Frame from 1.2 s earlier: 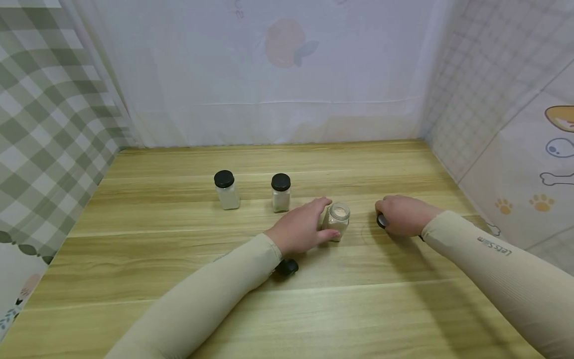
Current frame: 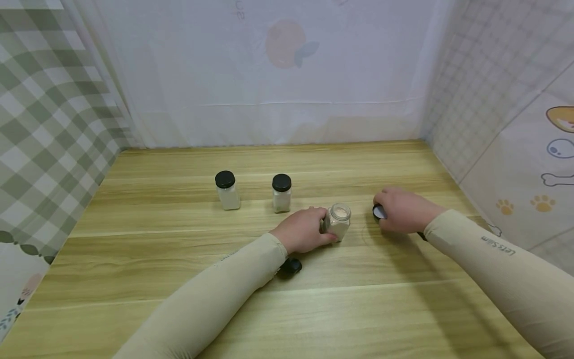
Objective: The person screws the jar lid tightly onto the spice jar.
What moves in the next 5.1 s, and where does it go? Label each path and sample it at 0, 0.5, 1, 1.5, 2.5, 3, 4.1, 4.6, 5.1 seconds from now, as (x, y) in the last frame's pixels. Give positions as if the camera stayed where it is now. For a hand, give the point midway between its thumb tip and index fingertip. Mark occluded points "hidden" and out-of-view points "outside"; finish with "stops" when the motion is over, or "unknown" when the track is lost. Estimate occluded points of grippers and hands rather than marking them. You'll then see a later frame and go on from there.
black jar lid: (379, 212) (374, 206) (365, 202) (357, 205) (355, 202) (353, 203) (347, 208) (343, 210) (343, 210)
right hand: (388, 218) (379, 211) (370, 205) (362, 208) (358, 206) (357, 207) (348, 218) (344, 220) (343, 221)

